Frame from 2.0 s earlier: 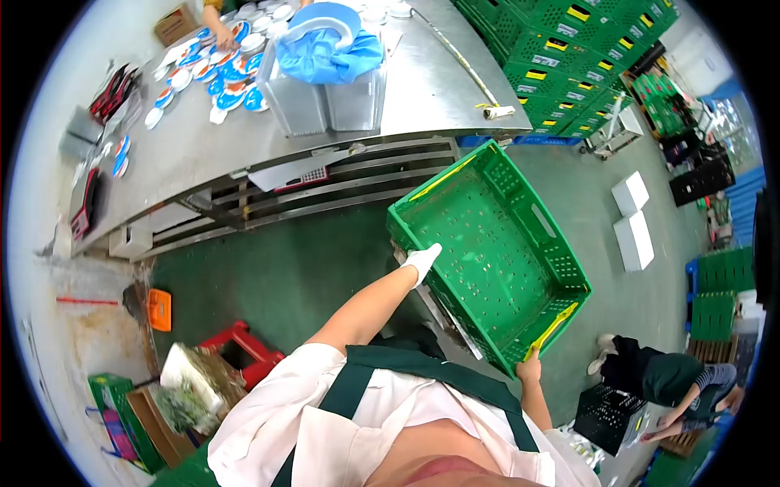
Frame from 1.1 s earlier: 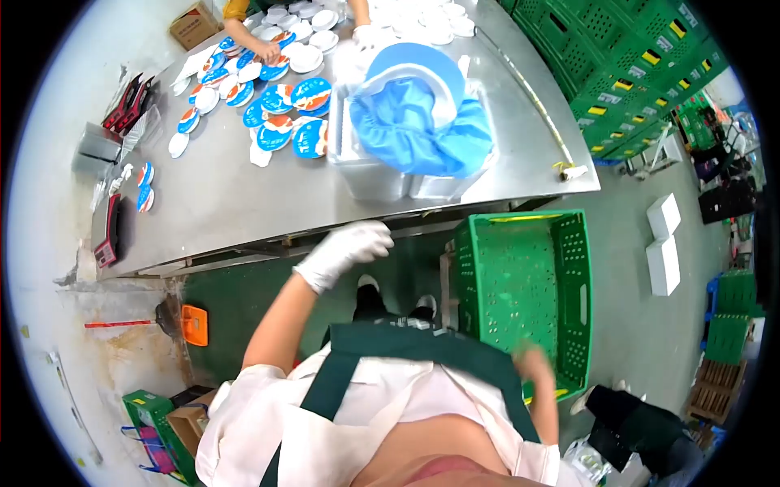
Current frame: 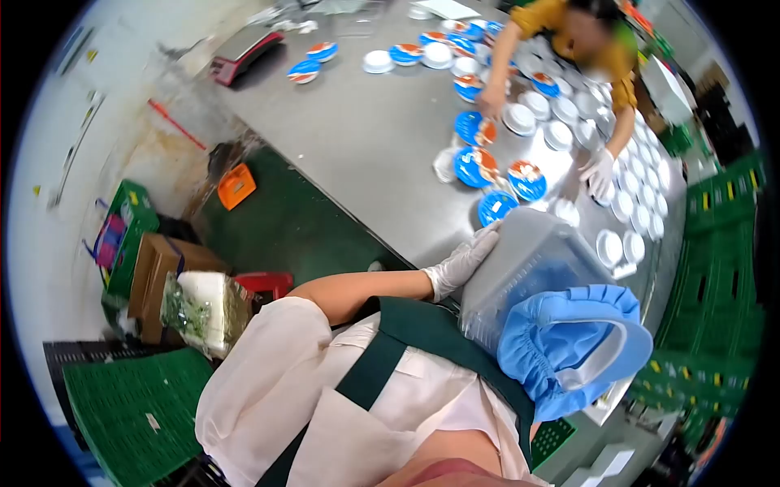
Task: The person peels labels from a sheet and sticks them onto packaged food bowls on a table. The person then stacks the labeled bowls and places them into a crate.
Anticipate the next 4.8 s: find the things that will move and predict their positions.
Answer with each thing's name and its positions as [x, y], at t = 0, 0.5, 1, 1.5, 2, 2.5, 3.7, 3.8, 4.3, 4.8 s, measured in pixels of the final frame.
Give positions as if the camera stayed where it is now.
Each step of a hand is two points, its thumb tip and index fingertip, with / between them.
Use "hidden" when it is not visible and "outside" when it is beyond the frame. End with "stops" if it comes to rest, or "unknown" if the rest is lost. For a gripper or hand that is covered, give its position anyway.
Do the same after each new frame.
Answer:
stack of clear plastic trays topped with a blue cap: [548, 310] [365, 133] [265, 84] [236, 83] [232, 53] [246, 39] stops
orange utility knife: hidden hidden hidden hidden hidden hidden hidden hidden [338, 132] [488, 152]
left hand: [496, 235]/[502, 221] [287, 122]/[307, 122] [213, 107]/[218, 106] [232, 109]/[221, 100] [230, 66]/[198, 63] [236, 46]/[210, 40] [306, 199]/[309, 197] [309, 201]/[313, 198] [318, 126]/[317, 120] [393, 130]/[407, 113]
right hand: [571, 361]/[577, 349] [404, 164]/[407, 159] [292, 97]/[307, 109] [277, 96]/[287, 93] [327, 135]/[332, 119] [338, 139]/[341, 124] [367, 196]/[365, 193] [371, 197]/[368, 193] [390, 192]/[388, 190] [474, 109]/[471, 117]

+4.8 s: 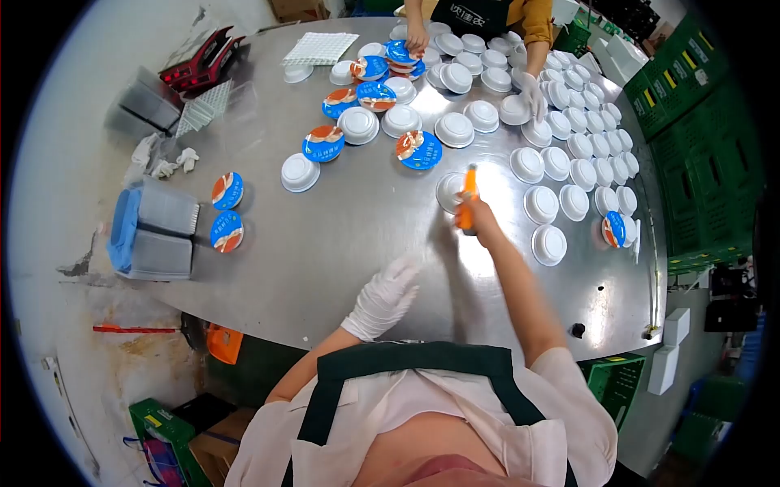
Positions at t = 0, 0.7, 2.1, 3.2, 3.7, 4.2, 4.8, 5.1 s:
orange utility knife: [468, 198] [492, 123] [618, 104] stops
sheet of green and white labels: [319, 47] [319, 47] [310, 50] [293, 52] [241, 53] stops
left hand: [416, 293]/[422, 270] [310, 228]/[312, 213] [310, 73]/[313, 66] [278, 75]/[271, 66] [296, 100]/[274, 88] [302, 98]/[288, 81] [299, 87]/[291, 77] [302, 83]/[295, 76]
right hand: [460, 193]/[458, 200] [477, 150]/[481, 131] [400, 241]/[392, 225] stops

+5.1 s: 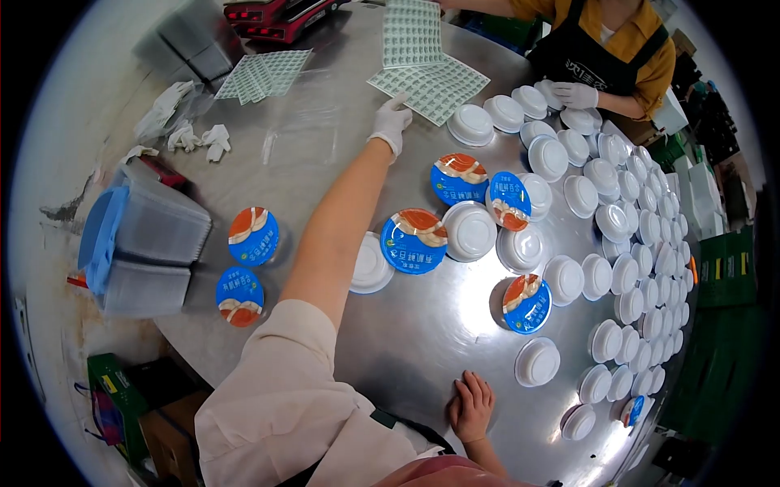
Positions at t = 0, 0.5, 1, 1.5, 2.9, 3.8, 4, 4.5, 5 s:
sheet of green and white labels: [412, 30] [429, 62] [427, 88] [369, 401] outside outside outside outside outside
sheet of green and white labels: [431, 86] [448, 86] [416, 108] [407, 394] [372, 408] stops
left hand: [413, 113]/[405, 95] [404, 78]/[406, 79] [394, 90]/[395, 86] [308, 400]/[323, 384] [327, 476]/[334, 468] outside/[293, 477] outside [244, 452]/[242, 440] [229, 442]/[231, 437]
right hand: [461, 398]/[459, 382] [459, 398]/[460, 382] [459, 399]/[462, 382] [459, 415]/[459, 402] outside outside outside outside [417, 453]/[425, 439]

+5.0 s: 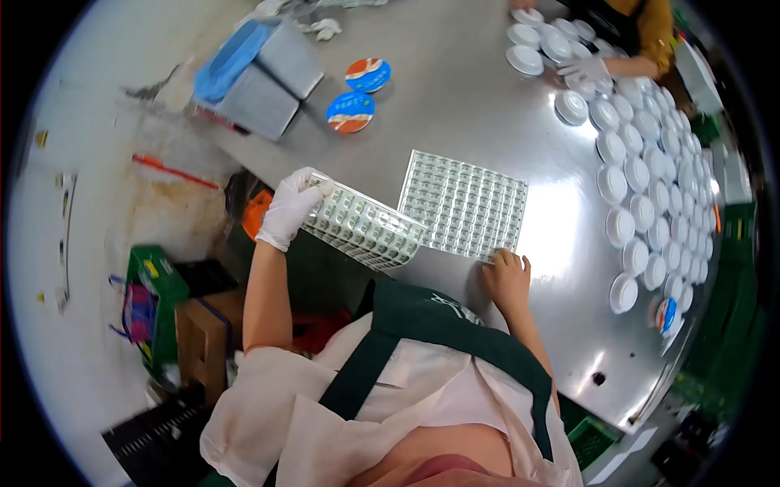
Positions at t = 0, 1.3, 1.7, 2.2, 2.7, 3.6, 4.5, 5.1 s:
sheet of green and white labels: [363, 226] [396, 61] [346, 137] [307, 165] [313, 158] [313, 154] [589, 303] [580, 286]
left hand: [330, 186]/[331, 187] [458, 29]/[454, 49] [386, 97]/[380, 109] [355, 130]/[342, 148] [352, 127]/[342, 146] [353, 126]/[343, 147] [639, 224]/[629, 218] [607, 243]/[601, 233]
right hand: [487, 270]/[497, 250] [507, 77]/[503, 86] [497, 196]/[510, 186] [540, 231]/[556, 221] [539, 230]/[552, 222] [537, 234]/[551, 225] [593, 334]/[609, 311] [608, 373]/[611, 372]

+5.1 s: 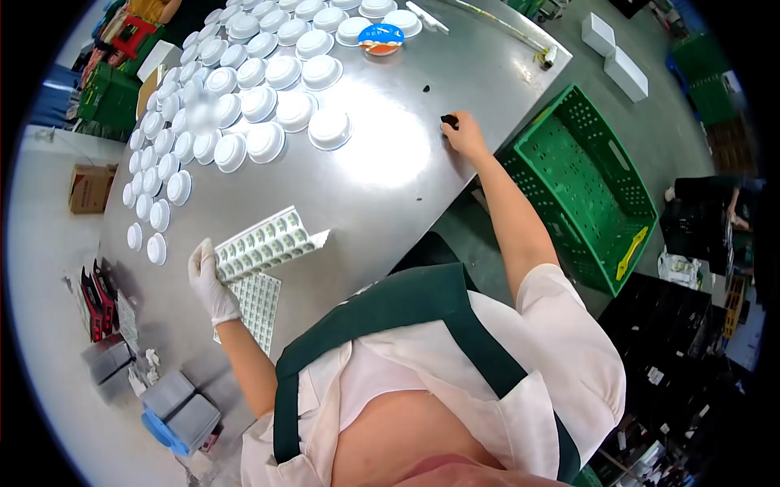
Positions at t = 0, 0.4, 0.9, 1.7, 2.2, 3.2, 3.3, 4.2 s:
sheet of green and white labels: [266, 245] [294, 248] [306, 295] [370, 414] [368, 425] [346, 259] [352, 252] [301, 211]
small dark scrap: [450, 122] [407, 84] [334, 171] outside hidden hidden hidden hidden
left hand: [206, 245]/[207, 242] [240, 275]/[240, 274] [268, 330]/[270, 330] [370, 438]/[370, 438] [373, 451]/[367, 450] [284, 292]/[274, 284] [282, 277]/[275, 270] [257, 269]/[255, 267]
right hand: [445, 127]/[447, 118] [407, 89]/[404, 86] [336, 169]/[330, 168] outside [330, 427]/[330, 427] [368, 220]/[358, 212] [379, 211]/[376, 205] [379, 49]/[371, 37]

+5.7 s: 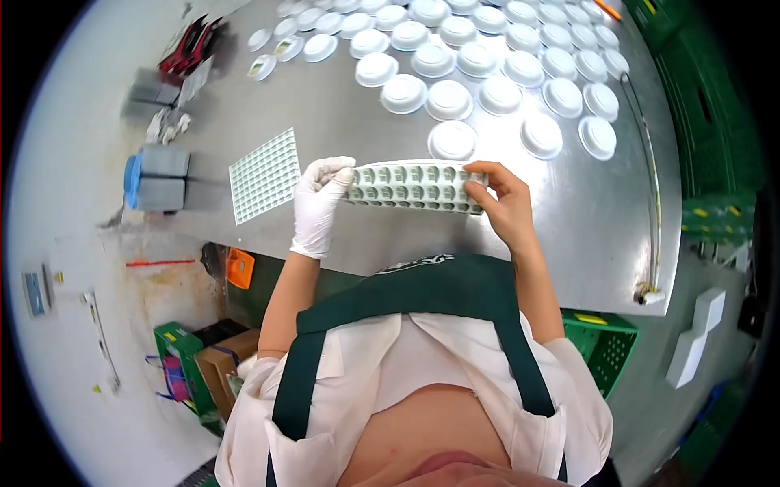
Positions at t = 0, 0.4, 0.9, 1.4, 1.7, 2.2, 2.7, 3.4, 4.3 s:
sheet of green and white labels: [414, 186] [400, 210] [395, 218] [393, 210] [388, 216] [479, 219] [481, 237] stops
sheet of green and white labels: [264, 175] [264, 175] [264, 175] [264, 175] [264, 175] [264, 175] [255, 173] [208, 173] [208, 173]
white food bowl with green and yellow label: [288, 47] [288, 47] [288, 47] [288, 47] [288, 47] [288, 47] [288, 47] [280, 46] [298, 108]
left hand: [348, 169]/[348, 163] [328, 191]/[326, 183] [309, 181]/[312, 178] [317, 173]/[321, 184] [316, 176]/[318, 186] [460, 147]/[460, 151] [301, 180]/[305, 155] [280, 50]/[282, 34] [333, 46]/[332, 34]
right hand: [464, 188]/[464, 167] [450, 199]/[451, 195] [444, 185]/[451, 208] [404, 193]/[411, 174] [392, 201]/[405, 190] [584, 199]/[575, 205] [549, 237]/[540, 244] [472, 201]/[463, 215] [458, 192]/[450, 207]

